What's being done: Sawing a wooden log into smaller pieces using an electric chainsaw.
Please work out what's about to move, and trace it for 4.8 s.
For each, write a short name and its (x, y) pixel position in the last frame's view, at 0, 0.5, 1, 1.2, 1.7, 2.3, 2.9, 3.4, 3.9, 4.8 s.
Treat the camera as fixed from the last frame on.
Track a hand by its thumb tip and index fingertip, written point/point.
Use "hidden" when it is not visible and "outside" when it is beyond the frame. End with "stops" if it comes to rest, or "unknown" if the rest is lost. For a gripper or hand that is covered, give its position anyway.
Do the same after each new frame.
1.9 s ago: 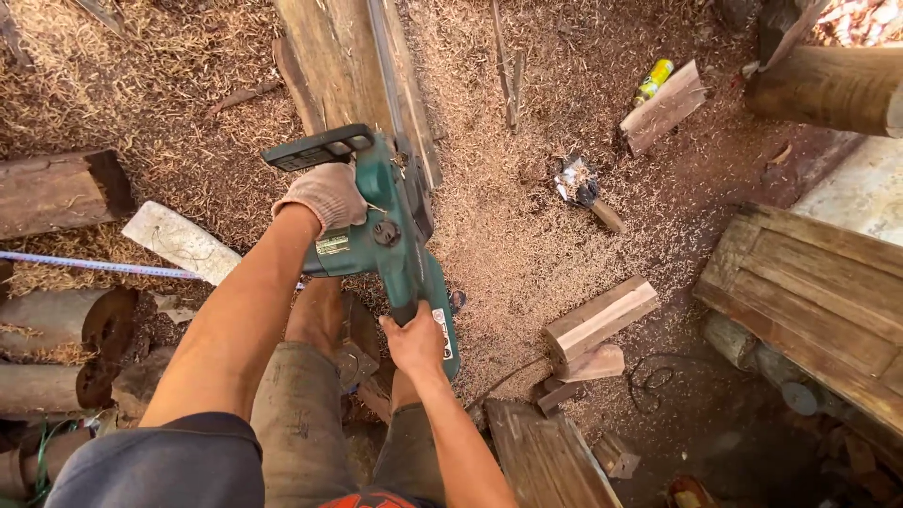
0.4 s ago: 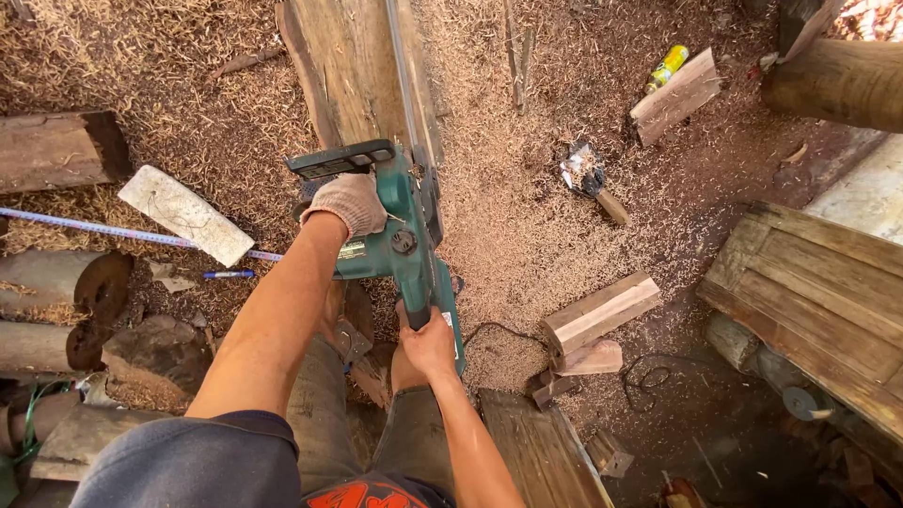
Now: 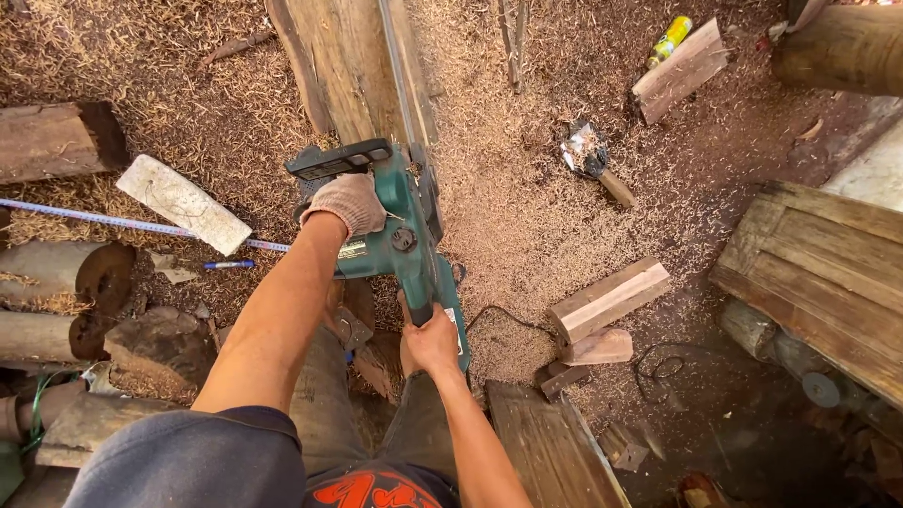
green electric chainsaw: (408, 236) (417, 248) (422, 263) (425, 272) (432, 285) (435, 304) (446, 327) (448, 334) (453, 339) (454, 345)
left hand: (370, 216)/(363, 195) (382, 234)/(371, 214) (387, 254)/(375, 226) (393, 262)/(381, 238) (401, 278)/(387, 255) (405, 297)/(390, 280) (420, 321)/(407, 296) (421, 328)/(407, 313) (430, 334)/(416, 316) (434, 340)/(422, 319)
right hand: (411, 322)/(427, 310) (421, 334)/(436, 326) (427, 353)/(441, 340) (429, 362)/(445, 349) (434, 374)/(449, 365) (438, 393)/(453, 381) (451, 412)/(465, 397) (455, 419)/(467, 404) (461, 424)/(473, 409) (463, 430)/(478, 410)

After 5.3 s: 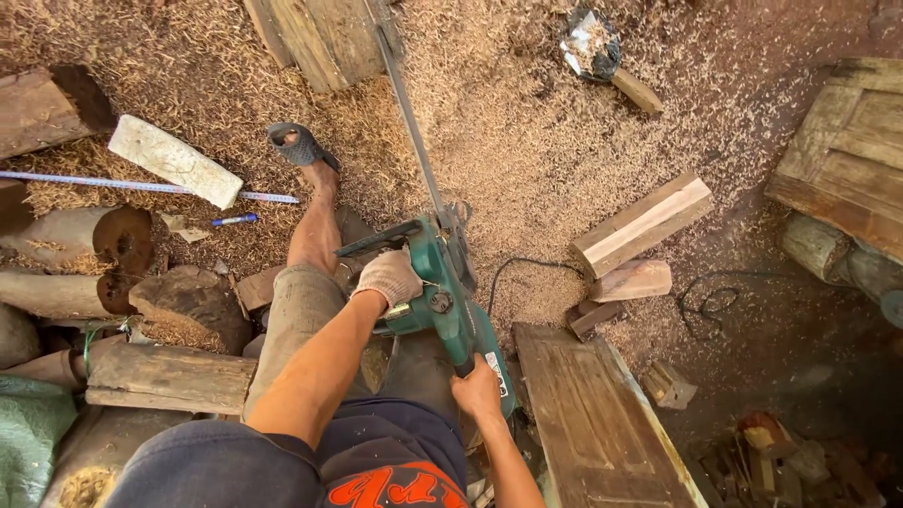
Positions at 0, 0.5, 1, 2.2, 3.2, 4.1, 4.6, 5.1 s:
green electric chainsaw: (440, 289) (406, 210) (383, 129) (392, 133) stops
left hand: (408, 287)/(400, 275) (372, 201)/(362, 187) (391, 117)/(360, 140) (394, 112)/(351, 107) (396, 102)/(363, 128) (397, 102)/(363, 122) stops
right hand: (454, 377)/(468, 363) (413, 282)/(435, 274) (402, 202)/(420, 190) (411, 209)/(422, 199) (416, 210)/(422, 198) stops

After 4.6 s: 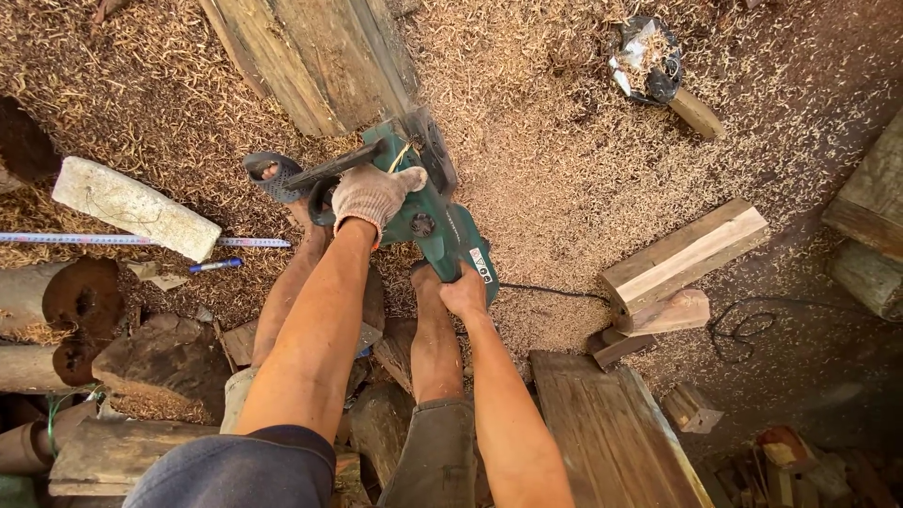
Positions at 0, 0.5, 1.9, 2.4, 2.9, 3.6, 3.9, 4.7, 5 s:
left hand: (425, 176)/(380, 188) (425, 175)/(381, 189) (430, 171)/(391, 189) (431, 169)/(392, 199) (422, 176)/(374, 190) (418, 172)/(364, 180) (418, 170)/(364, 167) (423, 167)/(371, 179) (421, 161)/(374, 170)
right hand: (442, 284)/(448, 264) (440, 285)/(448, 263) (442, 288)/(458, 267) (444, 275)/(456, 265) (443, 270)/(452, 250) (440, 265)/(446, 243) stops

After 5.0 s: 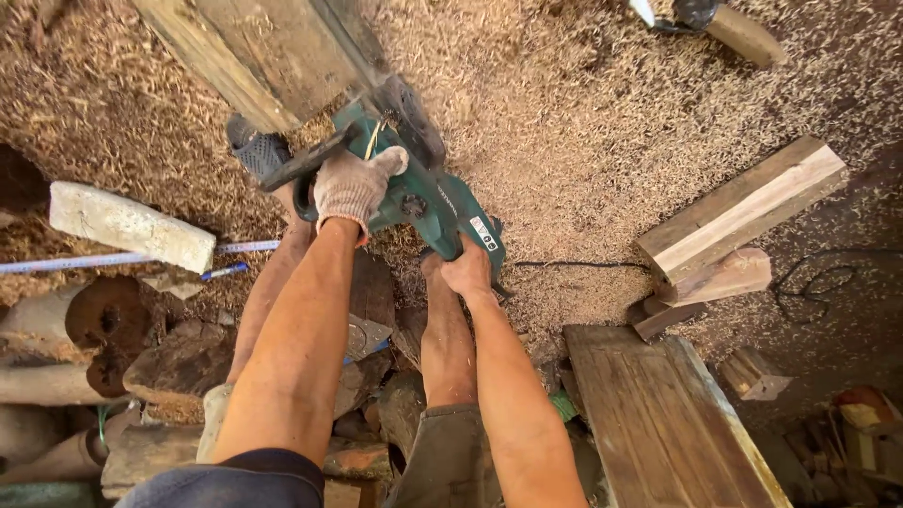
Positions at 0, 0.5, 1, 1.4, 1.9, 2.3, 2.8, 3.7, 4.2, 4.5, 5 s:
green electric chainsaw: (404, 176) (408, 204) (273, 259) (254, 217) (300, 207) (383, 266) (494, 186) (375, 145) stops
large hewn wooden log: (265, 51) (265, 51) (265, 51) (265, 51) (265, 51) (265, 51) (265, 51) (265, 51) (265, 51) outside outside
left hand: (402, 148)/(355, 161) (420, 189)/(378, 217) (291, 200)/(256, 207) (270, 141)/(248, 180) (305, 129)/(273, 155) (406, 253)/(353, 259) (543, 194)/(495, 221) (283, 232)/(263, 231) (182, 128)/(210, 164) (154, 43)/(173, 62) outside
right hand: (442, 252)/(451, 231) (445, 284)/(464, 266) (377, 339)/(411, 313) (383, 309)/(402, 289) (403, 302)/(421, 276) (450, 346)/(474, 309) (502, 332)/(523, 312) (439, 59)/(459, 31) outside outside outside

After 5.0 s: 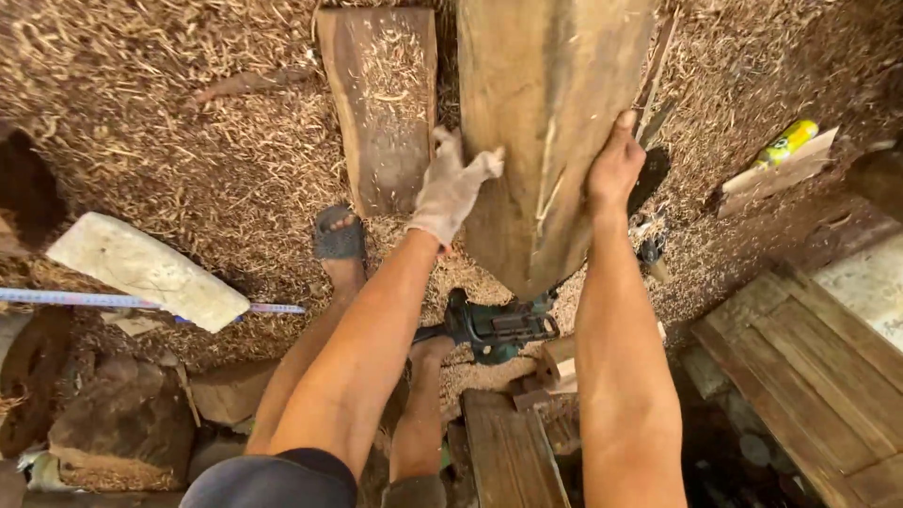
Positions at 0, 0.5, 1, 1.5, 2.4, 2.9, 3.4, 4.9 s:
green electric chainsaw: (514, 325) (514, 325) (514, 325) (558, 333) (515, 356) (488, 323) (484, 319) (488, 328)
large hewn wooden log: (543, 120) (527, 131) (642, 208) outside stops
left hand: (490, 162)/(432, 130) (459, 158)/(432, 139) (384, 141)/(345, 129) (553, 372)/(528, 326) (529, 382)/(490, 361) (506, 346)/(459, 304) (497, 331)/(447, 305) (502, 329)/(448, 298)
right hand: (624, 120)/(594, 154) (580, 128)/(558, 168) (501, 192)/(536, 164) (449, 426)/(453, 413) (472, 403)/(491, 380) (460, 367)/(471, 352) (461, 365)/(470, 349) (466, 372)/(474, 360)

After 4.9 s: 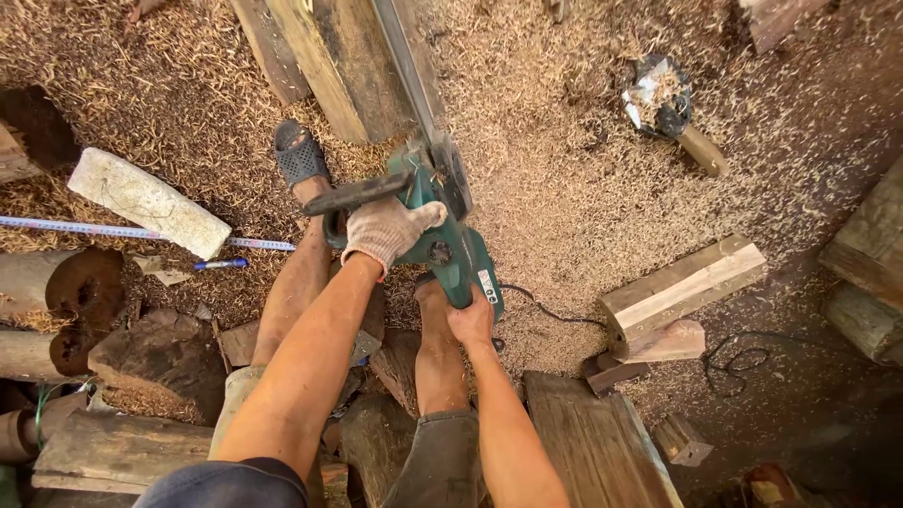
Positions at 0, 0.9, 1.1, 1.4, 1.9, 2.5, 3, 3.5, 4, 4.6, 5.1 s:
green electric chainsaw: (433, 216) (392, 252) (388, 255) (394, 261) (402, 280) (386, 244) (368, 226) (368, 221) (352, 210) (359, 214) (368, 228)
left hand: (443, 209)/(395, 196) (332, 239)/(329, 190) (334, 236)/(333, 208) (342, 241)/(340, 218) (351, 259)/(347, 243) (330, 227)/(319, 220) (317, 209)/(307, 188) (319, 197)/(306, 171) (305, 195)/(290, 157) (314, 198)/(300, 179) (324, 210)/(312, 181)
right hand: (450, 298)/(461, 288) (410, 349)/(424, 335) (406, 354)/(422, 338) (407, 360)/(431, 343) (417, 375)/(432, 359) (408, 351)/(431, 328) (390, 338)/(411, 318) (389, 337)/(410, 319) (376, 326)/(404, 305) (378, 327)/(405, 307) (389, 333)/(411, 316)

